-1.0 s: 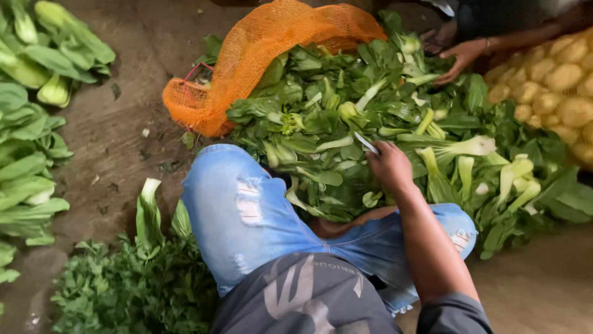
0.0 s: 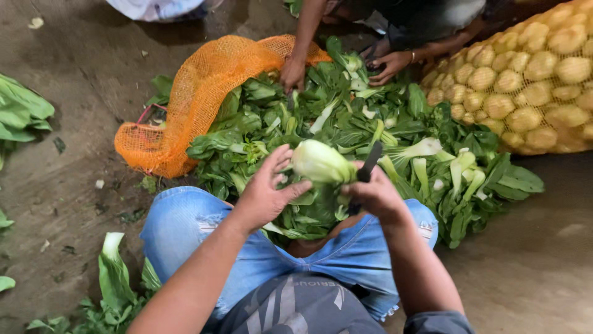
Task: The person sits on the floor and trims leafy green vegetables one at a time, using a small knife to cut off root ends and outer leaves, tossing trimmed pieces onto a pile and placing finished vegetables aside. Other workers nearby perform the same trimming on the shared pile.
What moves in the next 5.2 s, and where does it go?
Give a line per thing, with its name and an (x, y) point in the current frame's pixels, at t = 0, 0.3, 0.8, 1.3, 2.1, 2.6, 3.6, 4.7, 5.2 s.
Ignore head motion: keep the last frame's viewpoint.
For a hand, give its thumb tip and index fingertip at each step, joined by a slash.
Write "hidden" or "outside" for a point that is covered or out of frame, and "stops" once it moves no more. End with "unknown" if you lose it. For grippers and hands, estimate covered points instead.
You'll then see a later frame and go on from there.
small knife: (368, 167) (355, 195) (327, 213) (354, 197) (351, 184) (361, 168) (283, 155) (276, 181) (253, 172)
bok choy with thick pale base: (322, 164) (303, 179) (317, 205) (319, 205) (334, 189) (281, 186) hidden hidden hidden
left hand: (303, 184)/(289, 151) (312, 199)/(294, 164) (319, 226)/(314, 189) (320, 229)/(316, 192) (306, 175)/(303, 171) (271, 172)/(282, 153) outside (183, 115)/(177, 108) (193, 114)/(183, 102)
right hand: (342, 189)/(332, 172) (336, 198)/(337, 180) (338, 219)/(332, 191) (351, 206)/(348, 186) (340, 194)/(333, 173) (342, 177)/(331, 157) (280, 165)/(283, 153) (292, 184)/(285, 178) (253, 186)/(259, 167)

